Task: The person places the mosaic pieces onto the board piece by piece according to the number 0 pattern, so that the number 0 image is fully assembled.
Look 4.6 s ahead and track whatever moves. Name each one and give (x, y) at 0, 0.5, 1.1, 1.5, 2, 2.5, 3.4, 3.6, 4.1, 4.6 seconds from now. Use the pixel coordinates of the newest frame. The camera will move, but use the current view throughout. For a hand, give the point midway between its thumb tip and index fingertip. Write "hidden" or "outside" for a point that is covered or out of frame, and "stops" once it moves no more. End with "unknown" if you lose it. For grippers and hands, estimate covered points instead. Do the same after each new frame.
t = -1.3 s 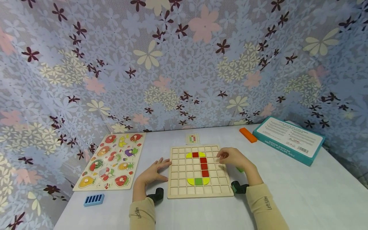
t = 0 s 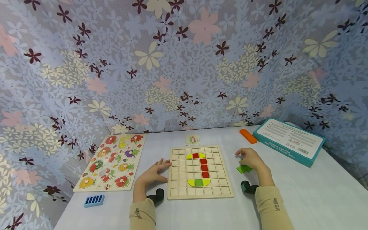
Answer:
green square mosaic tile: (241, 162) (243, 160) (236, 153) (233, 153) (228, 153) (212, 154) (188, 161) stops
right hand: (242, 160) (243, 158) (239, 152) (236, 151) (230, 150) (214, 151) (194, 158) (194, 160) stops

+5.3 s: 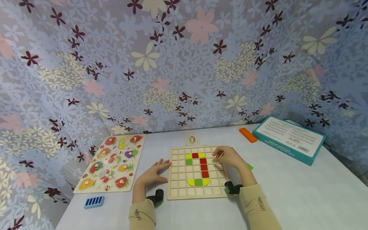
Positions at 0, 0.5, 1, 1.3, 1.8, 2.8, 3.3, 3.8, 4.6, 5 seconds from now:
green square mosaic tile: (250, 167) (250, 167) (250, 167) (250, 167) (247, 166) (245, 160) (237, 154) (230, 150) (207, 154) (198, 157)
right hand: (218, 157) (232, 160) (239, 159) (246, 163) (249, 163) (248, 160) (241, 154) (234, 150) (213, 152) (203, 156)

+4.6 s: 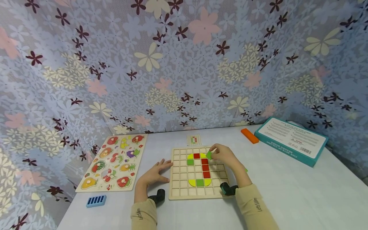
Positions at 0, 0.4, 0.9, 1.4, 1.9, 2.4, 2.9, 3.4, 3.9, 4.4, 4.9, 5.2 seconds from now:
green square mosaic tile: (209, 155) (199, 158) (193, 166) (191, 168) stops
green square mosaic tile: (247, 170) (247, 170) (247, 170) (247, 170) (247, 170) (247, 170) (247, 170) (247, 170) (247, 170) (241, 168) (239, 165) (236, 162)
right hand: (215, 153) (204, 156) (197, 161) (196, 165) (196, 166) (198, 168) (209, 165) (227, 162) (240, 166) (245, 169) (242, 165) (239, 161)

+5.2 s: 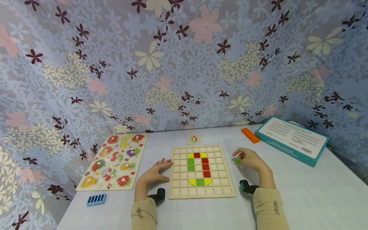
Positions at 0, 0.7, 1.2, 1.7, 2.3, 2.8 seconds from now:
green square mosaic tile: (237, 161) (221, 154) (212, 158) (203, 162) (193, 172) (191, 175)
right hand: (239, 160) (225, 154) (217, 155) (207, 160) (197, 169) (196, 171)

